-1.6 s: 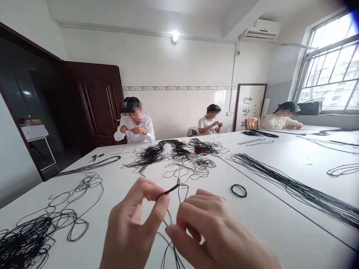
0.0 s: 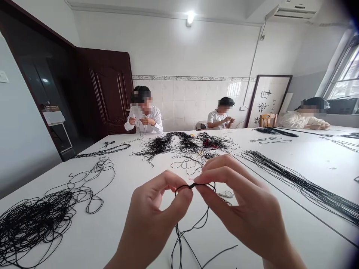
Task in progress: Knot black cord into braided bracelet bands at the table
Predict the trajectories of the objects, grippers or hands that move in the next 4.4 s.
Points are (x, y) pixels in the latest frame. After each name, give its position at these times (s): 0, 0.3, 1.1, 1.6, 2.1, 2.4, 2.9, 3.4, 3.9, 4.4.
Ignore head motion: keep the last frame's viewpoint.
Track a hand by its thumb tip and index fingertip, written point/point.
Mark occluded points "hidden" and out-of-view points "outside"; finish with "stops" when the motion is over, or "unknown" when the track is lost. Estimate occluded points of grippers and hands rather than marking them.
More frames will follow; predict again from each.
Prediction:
black cord with braided section: (192, 185) (193, 187) (193, 188) (195, 186) (192, 180) (188, 178) (191, 182) (194, 176) (196, 175) (196, 182)
left hand: (184, 187)/(188, 197) (182, 187)/(186, 195) (187, 186)/(192, 197) (183, 188)/(192, 192) (187, 184)/(188, 196) (185, 181)/(186, 191) (185, 182)/(183, 194) (195, 177)/(192, 183) outside unknown
right hand: (202, 184)/(198, 185) (200, 186)/(199, 188) (204, 185)/(201, 191) (206, 183)/(203, 191) (202, 185)/(202, 182) (189, 202)/(202, 219) (192, 204)/(205, 221) (199, 175)/(193, 177) (200, 127)/(200, 129) (196, 151)/(190, 153)

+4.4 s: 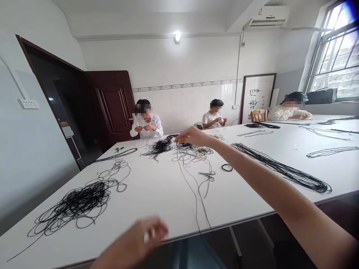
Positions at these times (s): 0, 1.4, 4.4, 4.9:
black cord with braided section: (179, 153) (164, 159) (191, 117) (182, 161)
right hand: (178, 139)/(176, 141) (165, 153)/(164, 156) (211, 56)/(213, 57) (176, 157)/(182, 162)

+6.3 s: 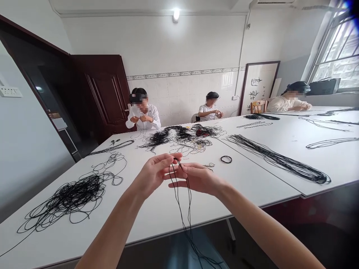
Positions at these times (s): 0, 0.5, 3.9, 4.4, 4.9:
black cord with braided section: (176, 160) (170, 157) (114, 167) (132, 170) (167, 167)
left hand: (175, 157)/(177, 166) (164, 151)/(166, 157) (103, 168)/(105, 167) (129, 168)/(126, 171) (163, 164)/(171, 167)
right hand: (181, 167)/(176, 177) (178, 174)/(185, 184) unknown

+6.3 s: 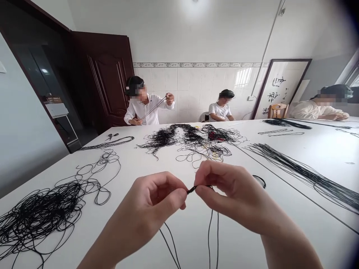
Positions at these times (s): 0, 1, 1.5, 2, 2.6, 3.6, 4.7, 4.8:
black cord with braided section: (191, 190) (192, 194) (169, 167) (180, 172) (181, 173) (180, 175) (186, 172) (186, 171)
left hand: (186, 190)/(184, 201) (188, 193)/(189, 210) (167, 162)/(166, 174) (174, 171)/(170, 187) (179, 169)/(179, 178) (180, 172)/(172, 184) (186, 175)/(185, 184) (183, 173)/(183, 185)
right hand: (195, 190)/(199, 195) (195, 188)/(195, 196) (212, 153)/(205, 149) (183, 172)/(180, 177) (200, 179)/(195, 182) (190, 186)/(197, 188) (187, 170)/(189, 185) (184, 170)/(187, 177)

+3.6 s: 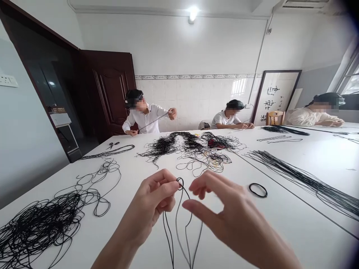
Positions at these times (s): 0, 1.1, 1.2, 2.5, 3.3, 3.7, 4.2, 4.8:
black cord with braided section: (180, 183) (186, 181) (185, 180) (159, 166) (177, 171) (179, 172) (178, 175) (184, 181)
left hand: (180, 181)/(173, 192) (185, 183)/(185, 193) (183, 181)/(183, 193) (156, 161)/(155, 167) (176, 170)/(173, 177) (176, 171)/(172, 185) (177, 173)/(175, 179) (182, 179)/(178, 189)
right hand: (190, 194)/(196, 196) (187, 179)/(189, 193) (184, 178)/(187, 185) (227, 254)/(231, 257) (201, 170)/(200, 174) (194, 176)/(188, 177) (178, 197)/(175, 196) (192, 178)/(191, 185)

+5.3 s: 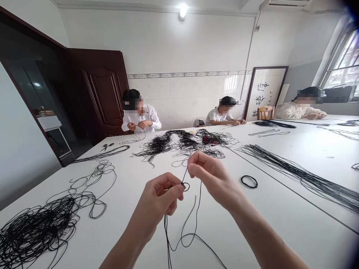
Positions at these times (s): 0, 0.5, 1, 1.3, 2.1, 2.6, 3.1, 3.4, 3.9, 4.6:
black cord with braided section: (184, 185) (188, 188) (184, 181) (184, 180) (192, 192) (178, 176) (174, 177) (174, 179) (180, 179) (181, 178)
left hand: (185, 186)/(181, 195) (188, 188)/(184, 198) (184, 178)/(179, 189) (185, 178)/(180, 190) (194, 194)/(187, 203) (180, 175)/(178, 184) (173, 175)/(176, 184) (171, 172)/(172, 187) (178, 178)/(179, 190) (178, 176)/(178, 188)
right hand: (189, 165)/(192, 172) (196, 159)/(198, 167) (198, 160)/(201, 167) (199, 162)/(202, 169) (203, 157)/(204, 163) (195, 165)/(199, 163) (177, 186)/(182, 198) (178, 190)/(183, 200) (183, 176)/(185, 185) (187, 173)/(187, 184)

